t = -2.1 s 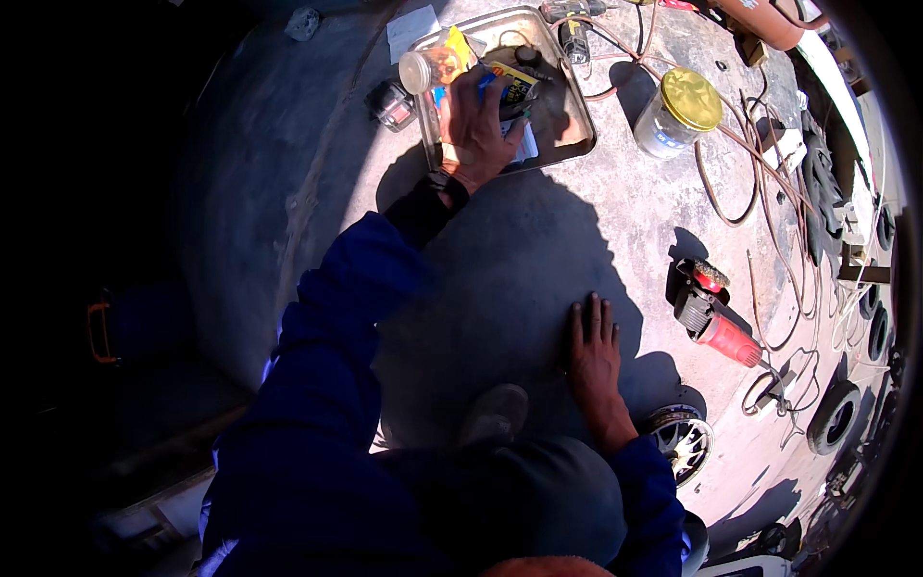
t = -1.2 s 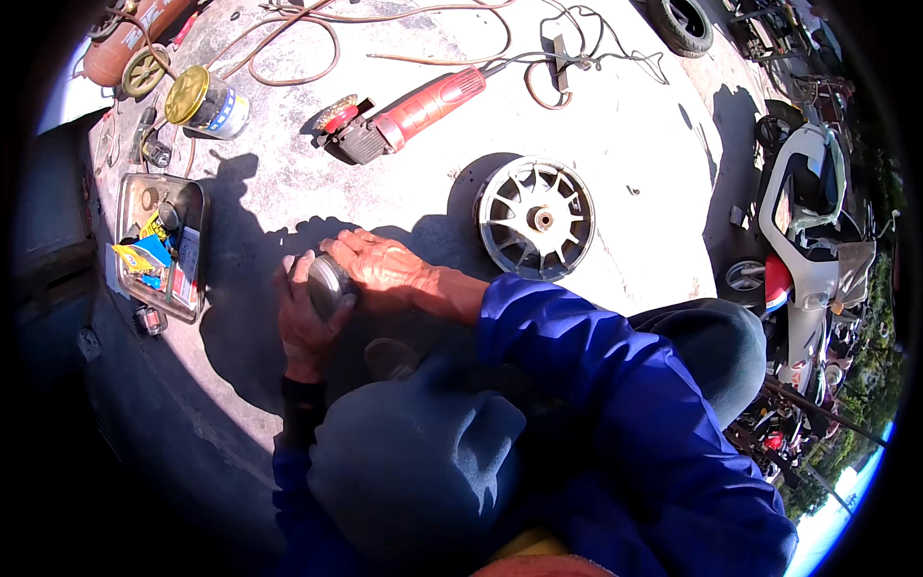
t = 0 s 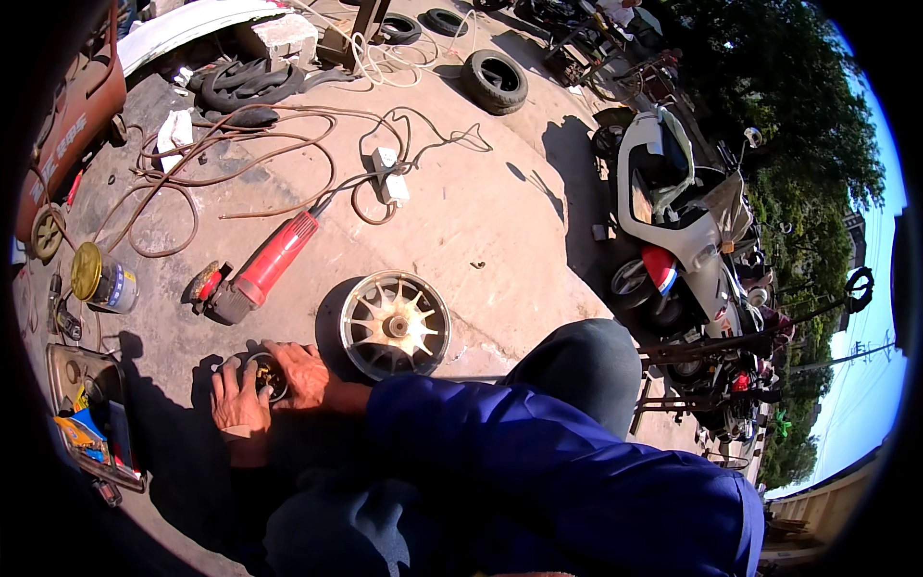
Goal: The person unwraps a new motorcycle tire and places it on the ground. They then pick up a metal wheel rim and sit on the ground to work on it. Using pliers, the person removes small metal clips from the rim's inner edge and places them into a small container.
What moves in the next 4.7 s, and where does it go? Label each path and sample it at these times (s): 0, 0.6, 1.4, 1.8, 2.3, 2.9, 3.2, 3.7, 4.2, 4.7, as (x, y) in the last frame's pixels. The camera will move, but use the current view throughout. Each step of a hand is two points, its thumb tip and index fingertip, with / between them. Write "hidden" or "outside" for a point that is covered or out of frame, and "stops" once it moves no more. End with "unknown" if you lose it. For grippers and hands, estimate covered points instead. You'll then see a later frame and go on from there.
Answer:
silver spoked wheel rim: (395, 326) (395, 326) (395, 326) (395, 326) (396, 331) (394, 336) (396, 335) (398, 337) (391, 338) (382, 356)
red and black pliers: hidden (427, 401) (427, 401) (427, 401) (427, 401) (427, 401) (427, 401) (427, 401) (416, 415) (489, 337)
brass and rubber valve stem: hidden hidden (334, 311) (415, 294) (441, 287) (428, 296) hidden hidden hidden hidden
left hand: (265, 389)/(253, 363) (269, 376)/(262, 355) (330, 316)/(337, 309) (398, 316)/(398, 297) (398, 312)/(398, 297) stops
right hand: (281, 405)/(268, 340) (303, 300)/(299, 288) (355, 316)/(348, 306) (425, 295)/(415, 291) (444, 290)/(440, 290) (439, 300)/(431, 299) (436, 303)/(428, 302) (465, 335)/(460, 325) (437, 424)/(420, 407) (491, 353)/(492, 341)

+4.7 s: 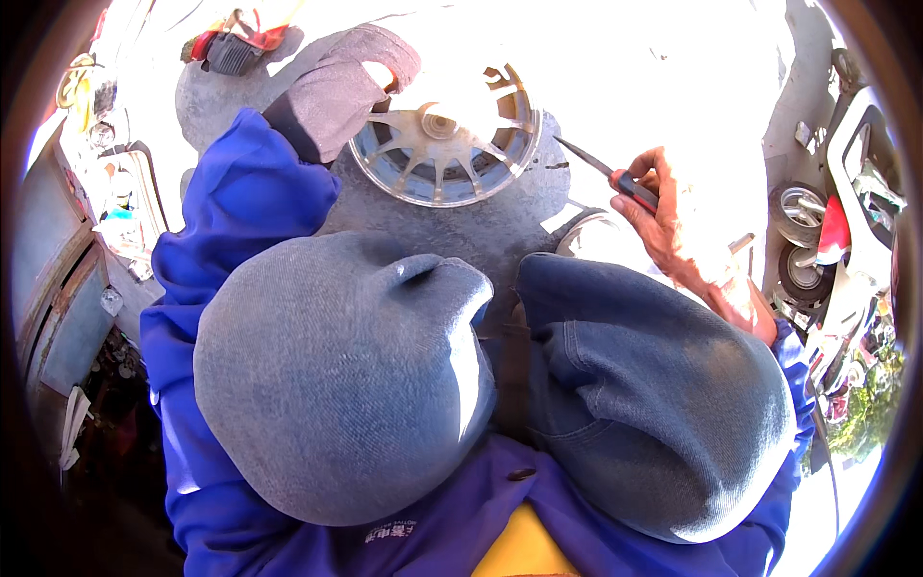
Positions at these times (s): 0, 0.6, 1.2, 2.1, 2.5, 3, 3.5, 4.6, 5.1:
silver spoked wheel rim: (444, 124) (463, 122) (436, 114) (441, 115) (443, 116) (445, 117) (438, 114) (411, 115) (409, 80)
red and black pliers: (613, 176) (536, 87) (539, 85) (553, 81) (540, 83) (539, 101) (509, 89) (473, 130) (531, 138)
brass and rubber valve stem: hidden hidden (476, 66) (487, 74) (480, 72) (478, 69) (456, 60) stops
left hand: (489, 59)/(502, 42) (513, 57)/(527, 48) (483, 128)/(464, 38) unknown
right hand: (605, 195)/(618, 177) (523, 94)/(567, 131) (541, 93)/(564, 126) (568, 83)/(571, 100) (558, 101)/(580, 119) (544, 126)/(570, 140) (511, 93)/(506, 112) (473, 161)/(473, 164) (530, 171)/(550, 147)

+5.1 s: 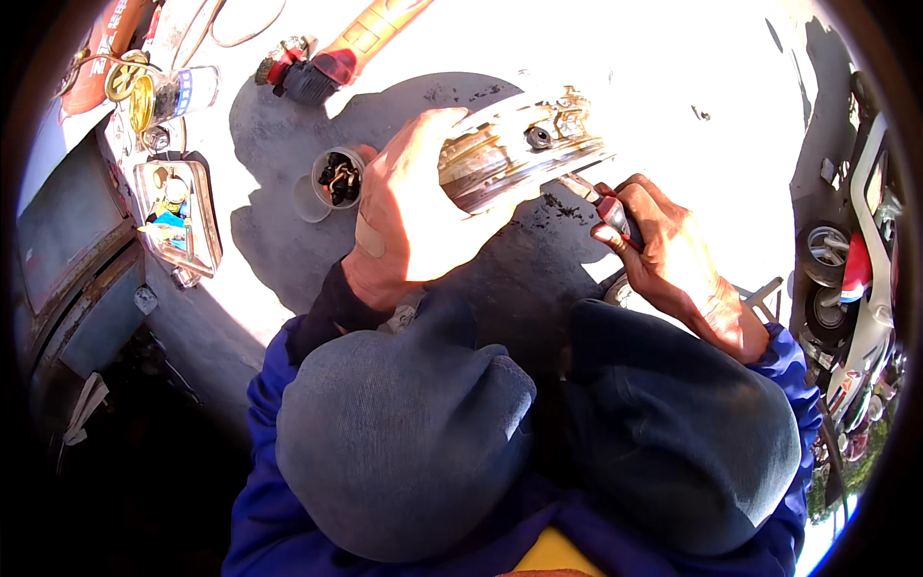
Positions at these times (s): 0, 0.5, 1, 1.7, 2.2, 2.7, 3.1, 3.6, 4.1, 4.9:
silver spoked wheel rim: (512, 147) (550, 181) (554, 180) (504, 178) (466, 169) (485, 169) (470, 183) (482, 190) (414, 232) (391, 240)
red and black pliers: (601, 202) (645, 194) (664, 193) (604, 131) (605, 182) (516, 154) (536, 154) (553, 132) (553, 139) (602, 149)
brass and rubber valve stem: (538, 138) (538, 138) (538, 138) (538, 138) (538, 138) (538, 138) (538, 138) (538, 138) (470, 102) hidden
left hand: (514, 191)/(472, 119) (562, 200)/(539, 125) (569, 188)/(551, 119) (493, 139)/(519, 78) (490, 140)/(485, 72) (434, 124)/(430, 65) (431, 145)/(420, 80) (447, 164)/(423, 85) (449, 148)/(451, 107) (391, 200)/(376, 176)
right hand: (598, 231)/(615, 210) (635, 211)/(651, 184) (644, 211)/(651, 221) (613, 163)/(614, 130) (619, 203)/(606, 196) (538, 171)/(521, 195) (553, 172)/(543, 179) (568, 151)/(567, 104) (589, 149)/(564, 97) (623, 164)/(611, 136)

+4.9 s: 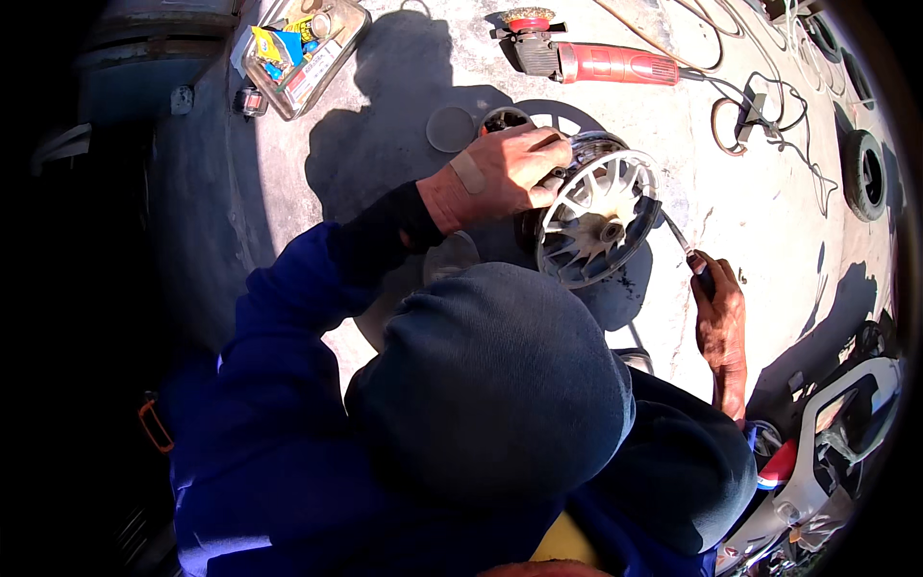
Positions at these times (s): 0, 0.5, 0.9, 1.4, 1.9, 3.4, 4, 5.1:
silver spoked wheel rim: (591, 213) (607, 248) (618, 251) (615, 251) (617, 252) (607, 249) stops
red and black pliers: (691, 255) (683, 208) (629, 244) (637, 238) (641, 248) (513, 171) stops
translucent round lid: (450, 128) (450, 128) (450, 128) (448, 128) (475, 116) (352, 41) stops
large clear jar with blue label: hidden hidden hidden hidden hidden outside (415, 113) (450, 88)
yellow round lid: hidden hidden hidden hidden hidden outside (391, 114) (377, 97)
left hand: (557, 185)/(563, 161) (534, 242)/(544, 216) (512, 222)/(511, 204) (459, 155)/(434, 110) (499, 134)/(470, 98) outside (467, 152)/(431, 93) (418, 99)/(404, 90)
right hand: (694, 273)/(696, 251) (668, 226)/(682, 210) (621, 267)/(639, 237) (629, 264)/(644, 235) (628, 265)/(643, 236) (560, 197)/(561, 120) (459, 165)/(449, 102) (484, 154)/(490, 134)

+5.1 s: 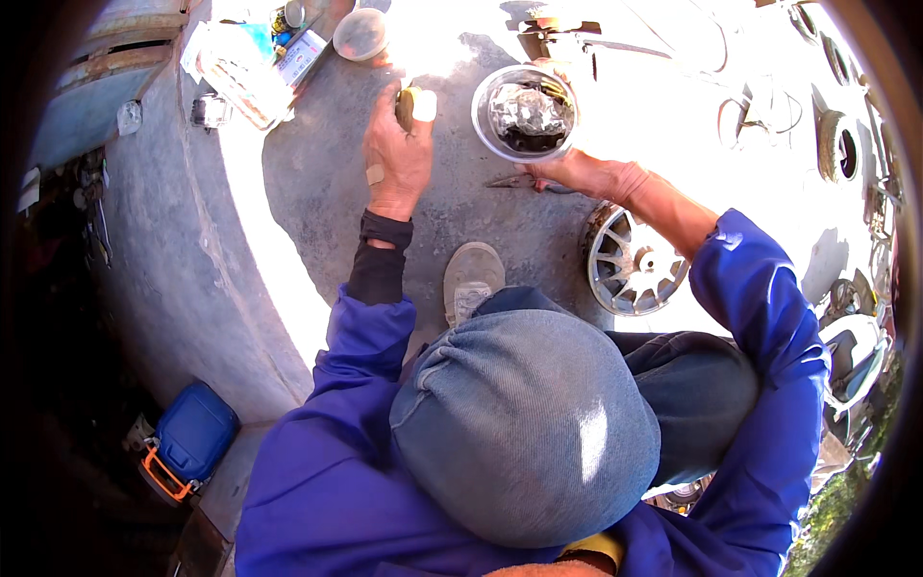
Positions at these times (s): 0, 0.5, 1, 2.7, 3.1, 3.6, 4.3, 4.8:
large clear jar with blue label: (525, 113) (501, 94) stops
yellow round lid: (410, 108) (414, 164) stops
clear plastic bag of parts: (522, 110) (522, 110) (536, 49) (534, 73) (506, 76) (518, 103) (510, 85) (513, 92)
left hand: (434, 101)/(412, 88) (471, 91)/(469, 66) (460, 19)/outside (441, 78)/(456, 74) (492, 96)/(489, 61) (498, 117)/(493, 84) (488, 96)/(492, 77) (496, 105)/(498, 93)
right hand: (517, 166)/(518, 141) (540, 140)/(560, 71) (536, 74)/(535, 21) (539, 78)/(531, 64) (525, 87)/(521, 69) (534, 113)/(525, 87) (526, 101)/(525, 90) (524, 105)/(533, 94)

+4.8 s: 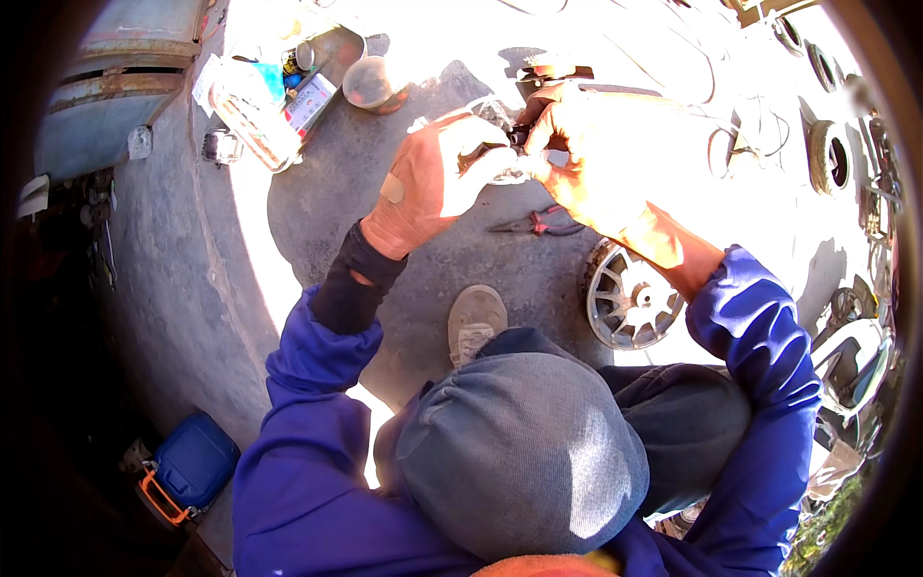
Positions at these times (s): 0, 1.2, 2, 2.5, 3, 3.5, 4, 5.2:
silver spoked wheel rim: (636, 294) (636, 294) (636, 291) (647, 286) (649, 295) (646, 295) (643, 292) (674, 256)
large clear jar with blue label: (500, 151) (458, 69) (419, 63) stops
clear plastic bag of parts: (512, 141) (468, 76) hidden hidden hidden hidden hidden hidden
metal and rubber valve stem: (515, 137) (463, 253) (522, 248) (644, 335) (696, 324) (687, 275) (699, 322) (694, 343)
left hand: (497, 156)/(499, 144) (462, 253)/(457, 246) (528, 255)/(536, 245) (642, 339)/(650, 325) (645, 319)/(662, 302) (626, 320)/(641, 301) (623, 299)/(656, 294) (650, 279)/(675, 236)
right hand: (523, 154)/(531, 144) (471, 104)/(475, 25) (662, 301)/(661, 271) (651, 332)/(643, 330) (707, 320)/(701, 309) (690, 272)/(685, 267) (703, 328)/(702, 320) (703, 347)/(697, 341)

